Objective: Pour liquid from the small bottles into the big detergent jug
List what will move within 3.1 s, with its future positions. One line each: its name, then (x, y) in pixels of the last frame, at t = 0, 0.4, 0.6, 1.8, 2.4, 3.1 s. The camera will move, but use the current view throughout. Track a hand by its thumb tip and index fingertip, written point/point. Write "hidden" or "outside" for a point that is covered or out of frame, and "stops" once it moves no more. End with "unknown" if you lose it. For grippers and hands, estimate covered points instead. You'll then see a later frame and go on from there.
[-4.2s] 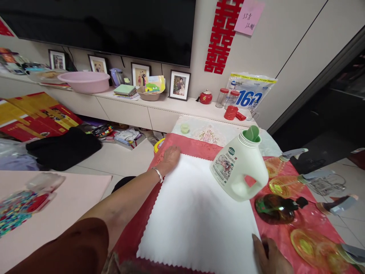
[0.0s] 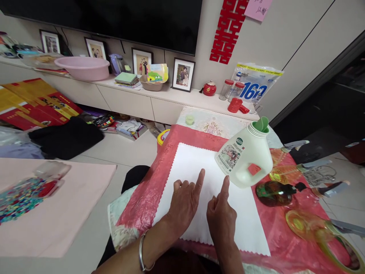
large white detergent jug with green spout: (245, 155) (245, 155) (245, 155) hidden (229, 168) (225, 169)
left hand: (188, 190)/(202, 171) (187, 191)/(202, 172) (187, 192)/(202, 172) (194, 193)/(195, 180) stops

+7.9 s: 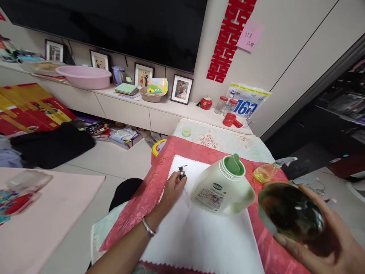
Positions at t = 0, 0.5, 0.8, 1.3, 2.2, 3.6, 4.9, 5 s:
dark green small bottle: hidden (275, 174) (270, 170) (267, 166) (270, 160) (271, 158) (268, 156) (268, 156)

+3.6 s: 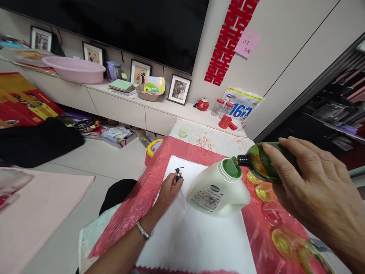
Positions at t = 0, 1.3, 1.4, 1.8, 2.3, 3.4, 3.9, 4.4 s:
dark green small bottle: (268, 162) (266, 159) (266, 159) (266, 158) (266, 157) (262, 154) (262, 159) (261, 230)
black pump head with tube: (179, 174) (178, 174) (178, 174) (178, 174) (178, 174) (178, 174) (179, 174) (171, 172)
left hand: (182, 179)/(182, 177) (182, 179)/(182, 177) (182, 179)/(182, 177) (182, 179)/(182, 177) (182, 179)/(182, 177) (182, 179)/(182, 178) (182, 179)/(182, 176) (176, 174)/(177, 174)
right hand: (277, 171)/(268, 150) (278, 165)/(262, 150) (280, 165)/(262, 151) (283, 167)/(258, 150) (282, 168)/(257, 152) (276, 169)/(250, 151) (276, 167)/(251, 150) (253, 247)/(265, 199)

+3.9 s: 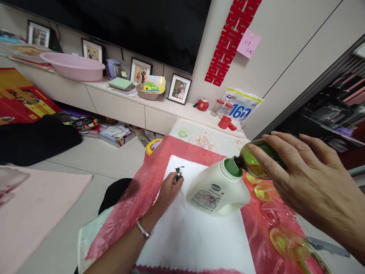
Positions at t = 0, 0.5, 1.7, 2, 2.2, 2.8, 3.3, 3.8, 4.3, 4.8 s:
dark green small bottle: (262, 159) (260, 229) (197, 236) (195, 238) (195, 238) (196, 240) (195, 242) (193, 243) stops
black pump head with tube: (179, 174) (171, 172) (175, 195) (178, 198) (178, 199) (183, 207) stops
left hand: (182, 179)/(182, 176) (177, 174)/(177, 174) (180, 204)/(179, 192) (183, 208)/(182, 195) (183, 209)/(183, 195) (188, 219)/(189, 205) (188, 221)/(187, 204) (188, 221)/(187, 205) (190, 223)/(186, 205) (190, 224)/(185, 203)
right hand: (277, 168)/(252, 151) (253, 245)/(265, 199) (191, 248)/(203, 212) (189, 251)/(201, 213) (190, 250)/(202, 213) (189, 252)/(202, 213) (187, 255)/(200, 215) (186, 259)/(200, 216) stops

